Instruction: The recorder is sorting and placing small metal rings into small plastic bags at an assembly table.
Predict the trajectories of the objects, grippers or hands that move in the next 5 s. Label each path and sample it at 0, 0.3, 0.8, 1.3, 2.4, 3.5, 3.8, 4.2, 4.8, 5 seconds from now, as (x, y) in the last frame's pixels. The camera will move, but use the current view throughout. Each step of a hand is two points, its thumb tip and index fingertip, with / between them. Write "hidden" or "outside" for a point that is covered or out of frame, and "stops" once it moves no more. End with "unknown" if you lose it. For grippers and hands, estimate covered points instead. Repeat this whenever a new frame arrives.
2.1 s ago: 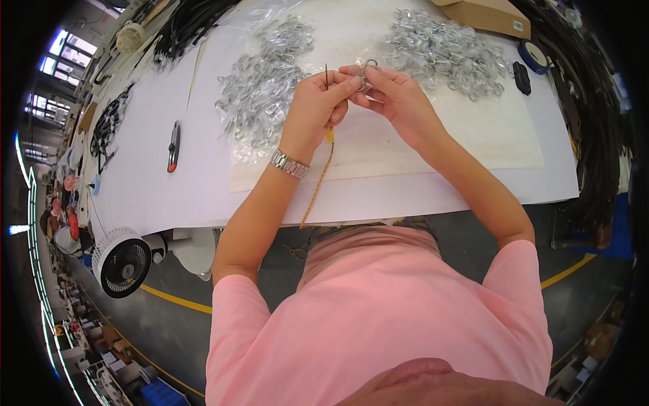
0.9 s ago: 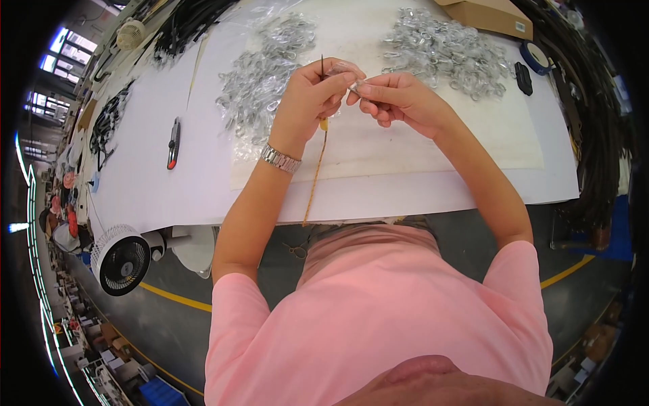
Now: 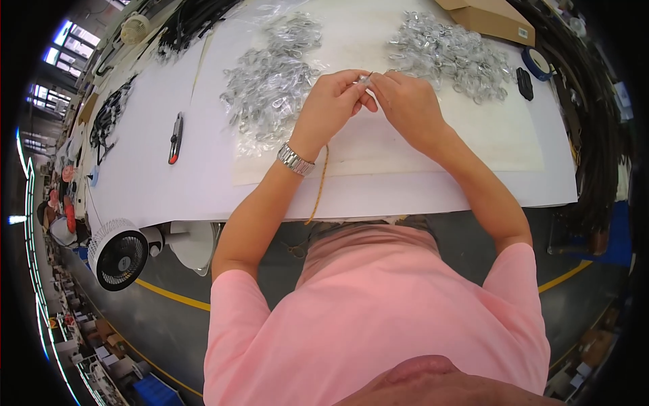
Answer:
yellow-handled awl with cord: (338, 110) (344, 114) (343, 110) (295, 78) (307, 89) (320, 100) (327, 93) (335, 93) (343, 105) (343, 100)
metal snap hook in clear plastic sleeve: hidden hidden hidden (331, 95) (344, 109) (355, 80) (364, 65) (366, 70) (372, 74) (368, 70)
left hand: (366, 83)/(375, 78) (362, 83)/(375, 89) (364, 82)/(375, 85) (293, 51)/(306, 45) (330, 69)/(336, 70) (343, 69)/(343, 79) (348, 59)/(347, 71) (359, 63)/(359, 73) (371, 80)/(374, 87) (372, 77)/(373, 84)
right hand: (381, 92)/(381, 90) (378, 93)/(377, 90) (375, 82)/(380, 81) (386, 54)/(385, 39) (347, 111)/(356, 102) (365, 72)/(366, 76) (369, 63)/(369, 66) (379, 55)/(378, 67) (385, 49)/(368, 60) (386, 57)/(367, 65)

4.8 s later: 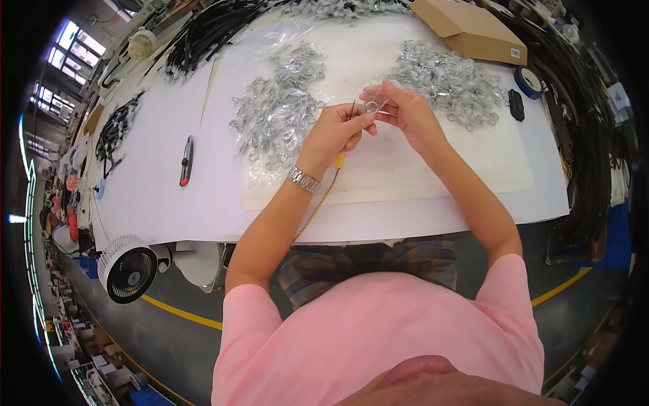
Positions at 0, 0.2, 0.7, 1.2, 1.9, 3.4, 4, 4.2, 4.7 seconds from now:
yellow-handled awl with cord: (346, 136) (345, 131) (332, 127) (330, 123) (333, 129) (328, 122) (339, 133) (337, 137) (316, 113)
metal snap hook in clear plastic sleeve: (372, 108) (368, 103) (359, 103) (364, 99) (373, 100) (359, 111) (361, 105) (363, 103) hidden
left hand: (371, 112)/(373, 119) (372, 110)/(373, 116) (359, 101)/(363, 106) (353, 95)/(358, 96) (364, 103)/(362, 109) (342, 98)/(347, 98) (360, 111)/(375, 110) (364, 109)/(375, 107) (326, 88)/(339, 86)
right hand: (384, 83)/(368, 92) (385, 91)/(367, 97) (394, 82)/(379, 90) (393, 82)/(379, 89) (389, 89)/(372, 91) (365, 112)/(357, 126) (379, 115)/(373, 106) (381, 116)/(375, 104) (418, 78)/(417, 65)

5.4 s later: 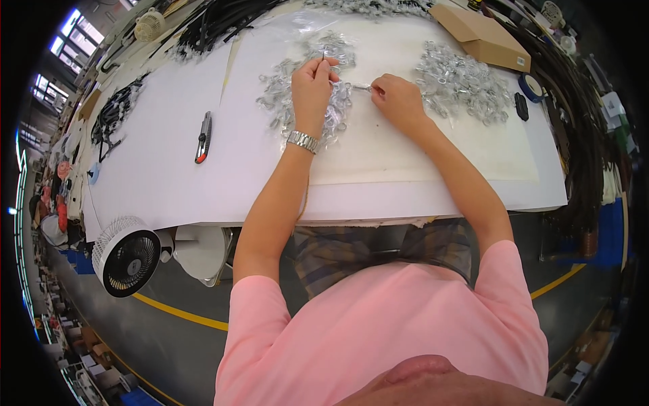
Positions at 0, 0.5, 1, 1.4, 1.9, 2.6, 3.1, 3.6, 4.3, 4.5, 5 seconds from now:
yellow-handled awl with cord: (319, 85) (342, 100) (344, 106) (343, 106) (362, 123) (358, 118) (345, 108) (344, 108) (347, 109) (347, 107) (343, 104)
metal snap hook in clear plastic sleeve: (361, 88) (379, 96) (380, 89) (378, 91) (391, 98) (381, 98) (370, 94) (377, 94) (380, 90) (379, 87) (375, 100)
left hand: (327, 61)/(336, 60) (376, 92)/(367, 105) (365, 78)/(367, 86) (365, 82)/(366, 87) (392, 109)/(395, 117) (384, 105)/(385, 110) (370, 90)/(372, 96) (370, 86)/(371, 90) (371, 92)/(368, 95) (373, 89)/(369, 93) (365, 80)/(367, 90)
right hand: (375, 92)/(376, 88) (389, 83)/(385, 86) (395, 78)/(391, 81) (395, 81)/(393, 83) (397, 81)/(397, 84) (390, 86)/(376, 94) (404, 77)/(387, 83) (401, 77)/(384, 86) (397, 80)/(377, 83) (394, 81)/(375, 83) (386, 85)/(372, 97)

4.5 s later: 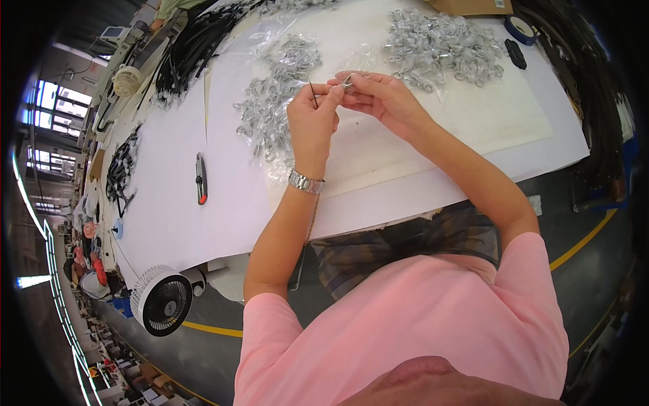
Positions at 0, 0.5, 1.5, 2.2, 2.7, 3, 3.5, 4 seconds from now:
yellow-handled awl with cord: (319, 115) (313, 113) (304, 114) (328, 113) (296, 110) (299, 105) (307, 113) (305, 113)
metal snap hook in clear plastic sleeve: (346, 82) (345, 99) (334, 95) (345, 92) hidden hidden hidden hidden
metal snap hook in clear plastic sleeve: hidden hidden hidden hidden hidden hidden (336, 85) (341, 98)
left hand: (339, 87)/(338, 93) (327, 81)/(334, 90) (311, 87)/(319, 80) (343, 95)/(352, 88) (295, 81)/(305, 75) (297, 78)/(307, 75) (319, 84)/(324, 91) (322, 86)/(328, 94)
right hand: (359, 71)/(342, 79) (351, 79)/(342, 95) (350, 97)/(352, 110) (352, 92)/(362, 109) (381, 48)/(373, 53) (324, 108)/(332, 100) (350, 75)/(345, 80) (350, 70)/(350, 81)

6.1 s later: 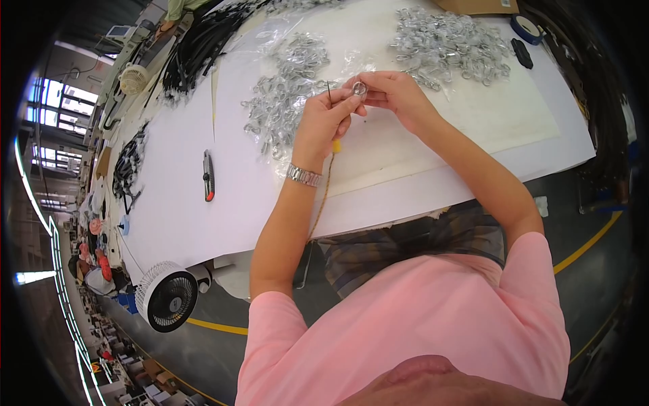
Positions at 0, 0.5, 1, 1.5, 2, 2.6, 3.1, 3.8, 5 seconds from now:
yellow-handled awl with cord: (333, 118) (321, 112) (332, 116) (320, 112) (322, 110) (309, 108) (319, 121) (314, 107) (312, 111)
metal snap hook in clear plastic sleeve: (359, 90) (350, 89) (355, 84) (353, 101) (358, 107) (347, 97) (350, 95) hidden hidden
metal snap hook in clear plastic sleeve: hidden hidden hidden hidden (361, 79) (361, 79) (361, 79) (361, 79) (353, 104)
left hand: (356, 95)/(360, 100) (339, 84)/(345, 87) (354, 93)/(348, 81) (335, 82)/(344, 88) (346, 86)/(350, 86) (319, 84)/(327, 77) (350, 99)/(364, 97) (321, 81)/(332, 81) (332, 79)/(330, 100)
right hand: (365, 75)/(353, 82) (375, 64)/(363, 73) (370, 72)/(357, 81) (352, 89)/(344, 81) (356, 96)/(351, 110) (355, 97)/(351, 111) (358, 94)/(358, 105) (398, 38)/(386, 39) (353, 94)/(349, 105)

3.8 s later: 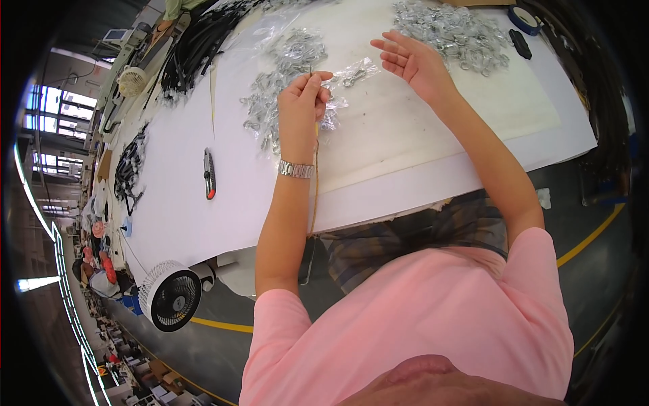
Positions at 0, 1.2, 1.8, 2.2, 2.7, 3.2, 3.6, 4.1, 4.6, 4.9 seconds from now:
yellow-handled awl with cord: (313, 101) (311, 105) (319, 102) (316, 104) (337, 113) (337, 113) (327, 112) (324, 107) (330, 111) (315, 107)
metal snap hook in clear plastic sleeve: (355, 76) (352, 97) (363, 104) (368, 90) (361, 83) (359, 85) (355, 83) stops
left hand: (319, 75)/(331, 75) (331, 74)/(329, 94) (345, 88)/(343, 92) (340, 77)/(340, 85) (355, 85)/(359, 96) (358, 87)/(363, 96) (354, 88)/(357, 92) (345, 82)/(350, 81) (348, 83)/(341, 73) (332, 75)/(341, 74)
right hand: (396, 31)/(384, 32) (352, 88)/(349, 99) (357, 100)/(362, 107) (356, 81)/(353, 96) (359, 63)/(347, 76) (357, 65)/(346, 77) (369, 57)/(357, 68) (370, 55)/(358, 66) (360, 69)/(344, 78) (356, 68)/(345, 78)

